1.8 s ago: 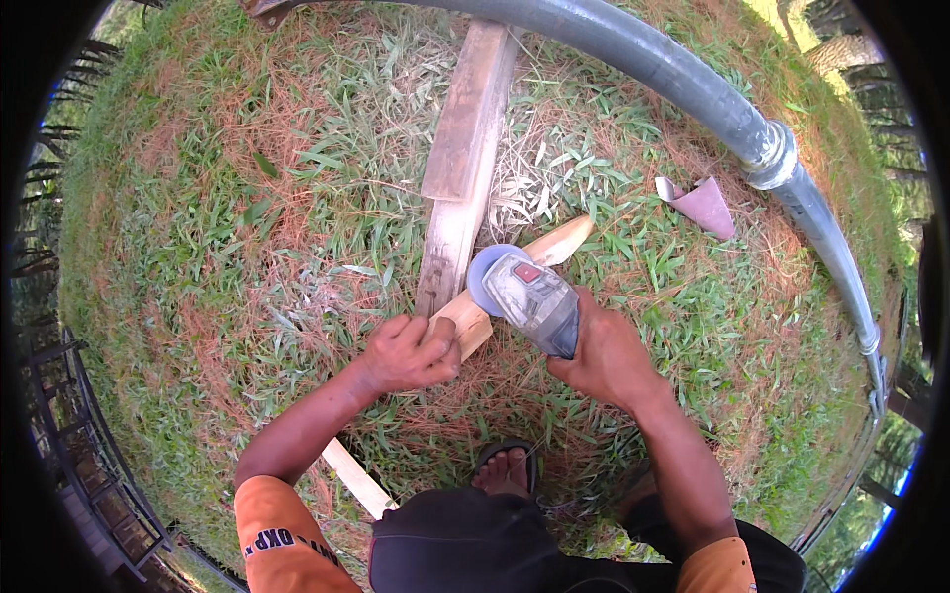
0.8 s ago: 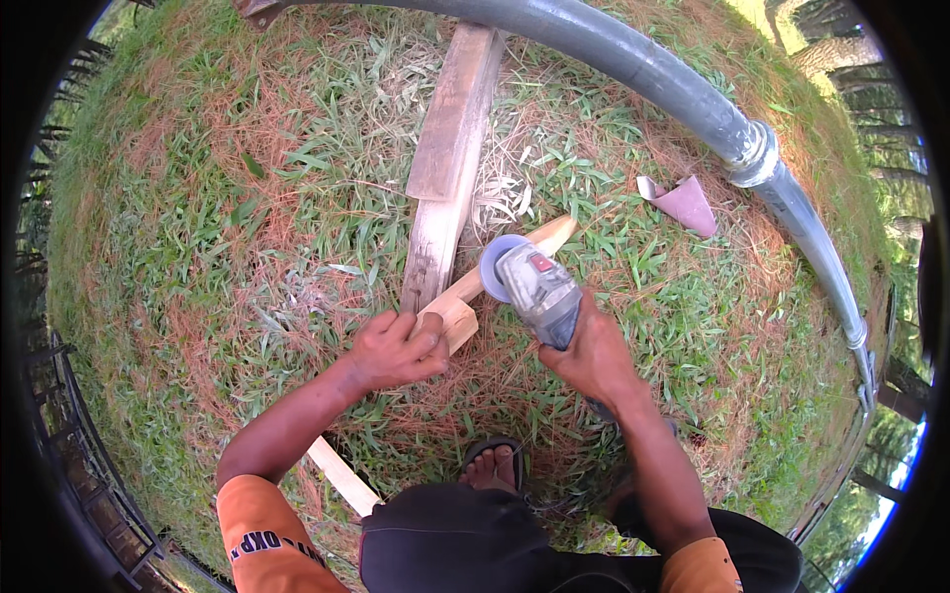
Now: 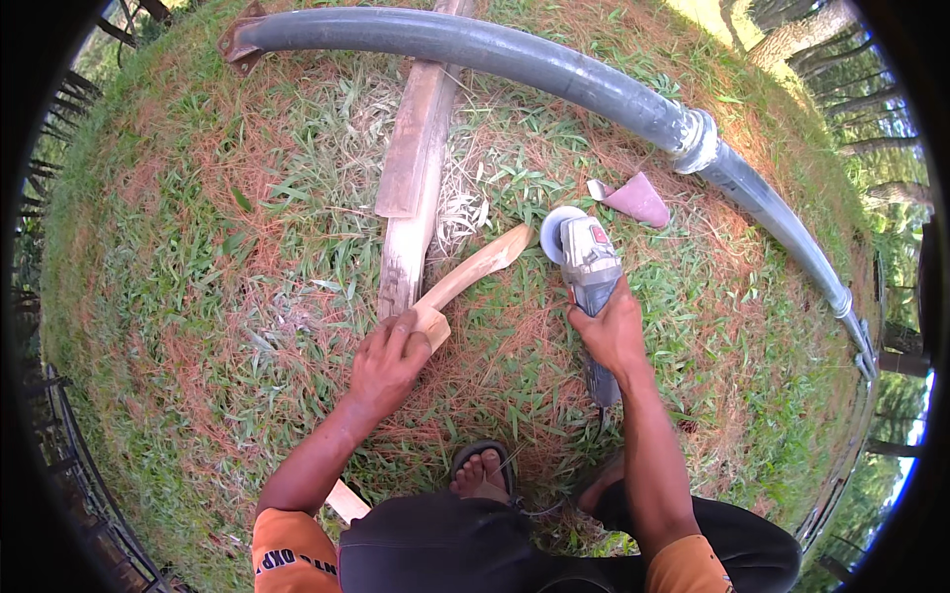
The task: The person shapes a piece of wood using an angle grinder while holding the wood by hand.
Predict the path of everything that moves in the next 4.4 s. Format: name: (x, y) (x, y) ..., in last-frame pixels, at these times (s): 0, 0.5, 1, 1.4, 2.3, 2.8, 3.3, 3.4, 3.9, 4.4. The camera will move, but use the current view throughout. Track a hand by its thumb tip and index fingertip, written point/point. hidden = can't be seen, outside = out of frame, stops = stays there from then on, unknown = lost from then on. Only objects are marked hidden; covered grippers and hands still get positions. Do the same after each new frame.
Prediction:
grey angle grinder: (591, 270) (520, 295) (547, 269) (524, 281) (480, 313) (505, 299) (523, 273) (491, 294) (479, 316) (505, 286)
carved wooden handle with block end: (460, 277) (450, 283) (457, 281) (452, 285) (428, 306) (443, 291) (455, 281) (437, 294) (426, 300) (446, 282)
left hand: (412, 351)/(419, 331) (405, 359)/(416, 326) (412, 361)/(426, 330) (412, 362)/(426, 333) (397, 358)/(408, 329) (399, 357)/(411, 330) (388, 364)/(403, 323) (387, 366)/(397, 322) (391, 365)/(395, 316) (393, 354)/(389, 310)
right hand: (570, 303)/(602, 276) (529, 330)/(558, 291) (538, 309)/(569, 275) (539, 318)/(561, 283) (499, 353)/(524, 304) (517, 341)/(540, 299) (514, 330)/(542, 291) (506, 342)/(530, 300) (501, 356)/(524, 308) (504, 340)/(534, 298)

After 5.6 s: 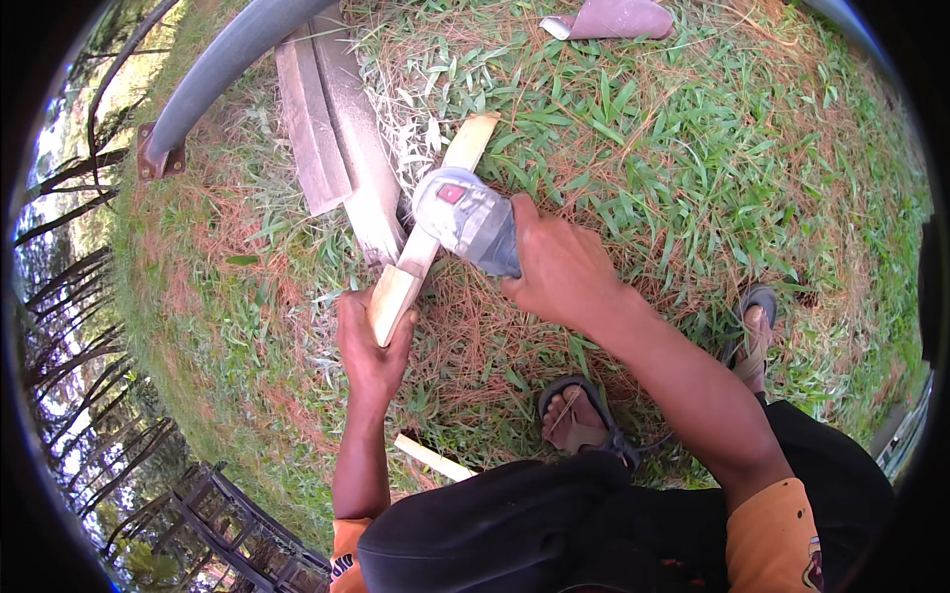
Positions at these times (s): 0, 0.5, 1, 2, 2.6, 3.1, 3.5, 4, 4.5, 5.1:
grey angle grinder: (477, 225) (456, 264) (475, 235) (525, 163) (621, 135) (724, 173) (586, 197) (571, 214) (613, 262) (556, 294)
carved wooden handle with block end: (420, 249) (443, 192) (418, 249) (433, 226) (435, 208) (321, 336) (332, 404) (361, 381) (447, 300) (484, 315)
left hand: (405, 314)/(382, 294) (401, 310)/(375, 294) (399, 304)/(374, 288) (376, 276)/(380, 272) (427, 253)/(405, 221) (351, 330)/(353, 325) (283, 424)/(314, 398) (303, 413)/(320, 377) (392, 373)/(404, 346) (455, 371)/(480, 372)
right hand: (516, 282)/(528, 222) (510, 302)/(519, 242) (518, 288)/(528, 230) (540, 231)/(554, 171) (595, 215)/(622, 152) (679, 270)/(696, 202) (587, 301)/(590, 231) (574, 317)/(572, 226) (614, 331)/(617, 267) (570, 348)/(570, 279)

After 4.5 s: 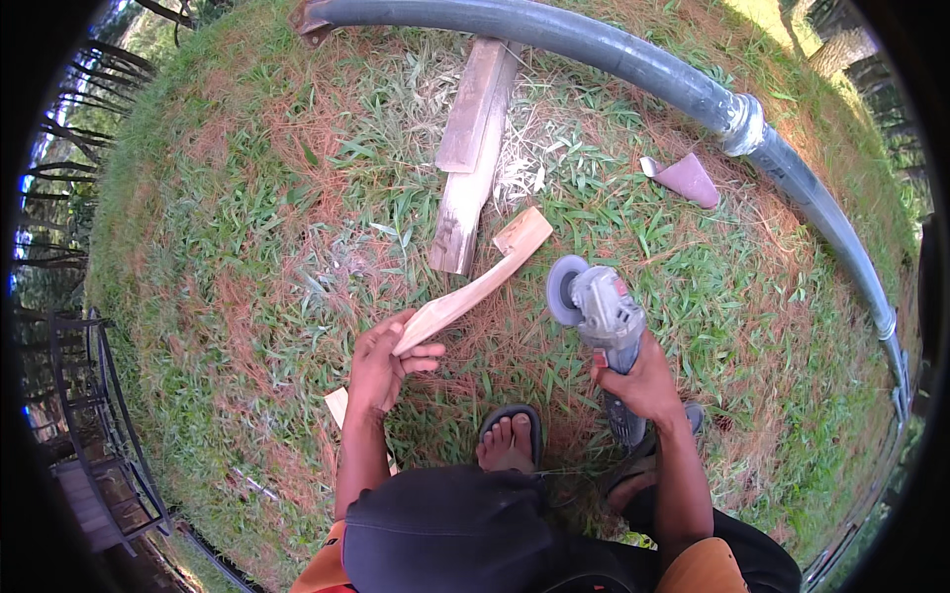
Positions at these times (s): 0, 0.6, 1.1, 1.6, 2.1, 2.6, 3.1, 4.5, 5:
grey angle grinder: (612, 322) (550, 334) (552, 339) (561, 333) (562, 344) (574, 324) (636, 313) (586, 311) (582, 299)
carved wooden handle with block end: (472, 294) (483, 325) (487, 324) (500, 326) (513, 305) (520, 325) (467, 192) (444, 217) (469, 213)
left hand: (396, 323)/(407, 311) (436, 355)/(450, 369) (443, 366)/(453, 358) (464, 379)/(463, 359) (487, 393)/(473, 360) (508, 403)/(488, 366) (511, 201)/(505, 197) (393, 190)/(455, 229) (364, 189)/(419, 222)
right hand: (593, 368)/(609, 328) (545, 376)/(563, 330) (549, 386)/(562, 342) (559, 376)/(568, 342) (559, 380)/(572, 349) (561, 371)/(573, 342) (629, 360)/(646, 321) (582, 352)/(588, 320) (576, 349)/(582, 318)

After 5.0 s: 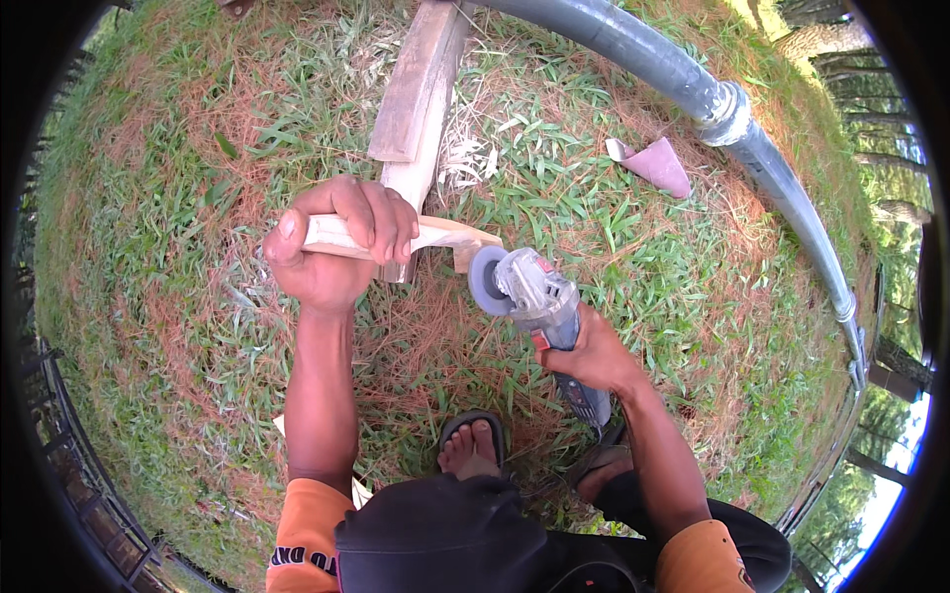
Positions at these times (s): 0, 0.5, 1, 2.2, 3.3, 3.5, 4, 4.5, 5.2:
grey angle grinder: (545, 301) (556, 313) (553, 312) (596, 299) (530, 258) (526, 260) (527, 262) (536, 245) (569, 344)
carved wooden handle with block end: (420, 233) (425, 241) (457, 266) (476, 204) (431, 199) (431, 197) (420, 200) (459, 210) (408, 334)
left hand: (278, 214)/(355, 246) (361, 212)/(450, 242) (424, 255)/(486, 278) (523, 70)/(494, 87) (390, 65)/(387, 101) (393, 65)/(385, 96) (364, 74)/(366, 96) (437, 82)/(422, 108) (281, 405)/(310, 389)
right hand: (541, 357)/(545, 320) (554, 369)/(568, 320) (568, 366)/(582, 313) (585, 349)/(618, 303) (526, 311)/(563, 272) (525, 311)/(563, 273) (519, 316)/(556, 278) (547, 304)/(575, 262) (553, 394)/(566, 338)

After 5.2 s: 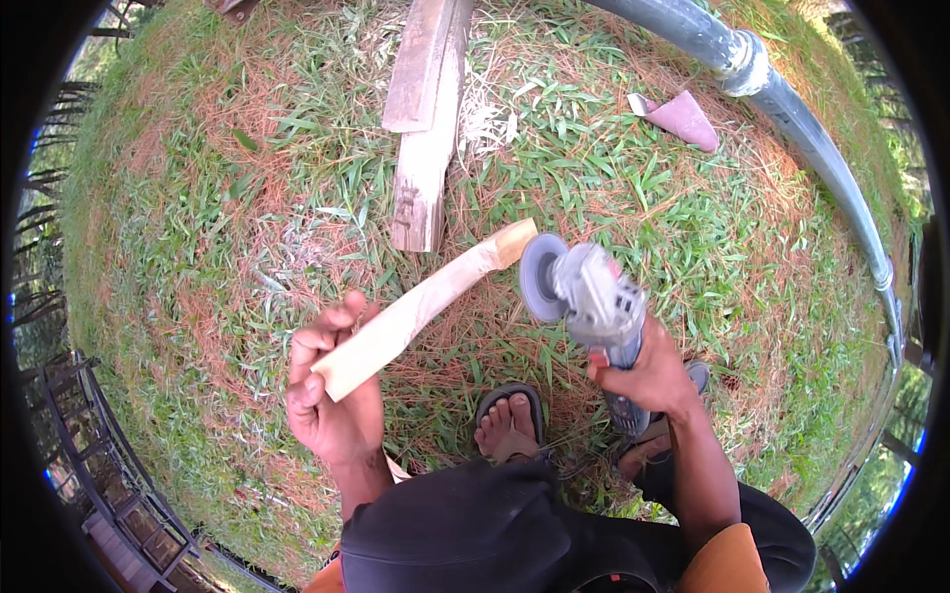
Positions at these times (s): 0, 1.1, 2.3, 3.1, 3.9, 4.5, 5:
grey angle grinder: (604, 307) (530, 355) (534, 318) (617, 267) (556, 326) (555, 315) (550, 343)
carved wooden handle with block end: (430, 298) (462, 320) (469, 331) hidden (443, 286) (464, 307) (474, 296)
left hand: (301, 375)/(332, 359) (402, 424)/(399, 408) (431, 429)/(422, 416) (649, 161)/(640, 160) (319, 353)/(352, 335) (376, 387)/(394, 379) (380, 396)/(397, 386)
right hand: (589, 360)/(601, 301) (531, 403)/(538, 361) (531, 380)/(536, 344) (637, 321)/(647, 269) (556, 387)/(560, 337) (554, 379)/(560, 336) (557, 389)/(557, 350)

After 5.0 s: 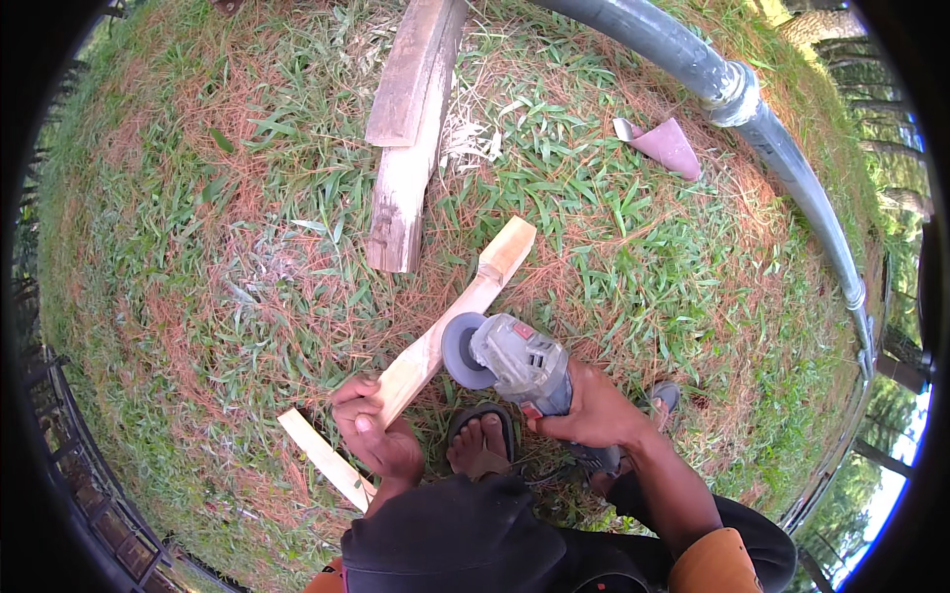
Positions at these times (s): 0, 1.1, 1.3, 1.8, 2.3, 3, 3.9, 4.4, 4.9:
grey angle grinder: (527, 366) (549, 326) (536, 351) (512, 350) (509, 363) (517, 351) (517, 354) (511, 361) (537, 348)
carved wooden handle with block end: (453, 317) (463, 336) (446, 340) (429, 347) (422, 355) (432, 357) (426, 354) (421, 360) (448, 338)
left hand: (356, 418)/(372, 407) (423, 447)/(421, 430) (388, 426)/(376, 399) (372, 408)/(365, 392) (376, 410)/(368, 393) (388, 418)/(378, 401) (382, 411)/(375, 397) (379, 413)/(372, 398) (387, 424)/(382, 408)
right hand: (534, 412)/(534, 373) (548, 390)/(543, 350) (539, 409)/(541, 357) (511, 410)/(520, 356) (515, 412)/(524, 358) (523, 413)/(523, 358) (524, 412)/(533, 352) (519, 418)/(525, 360) (541, 410)/(543, 359)

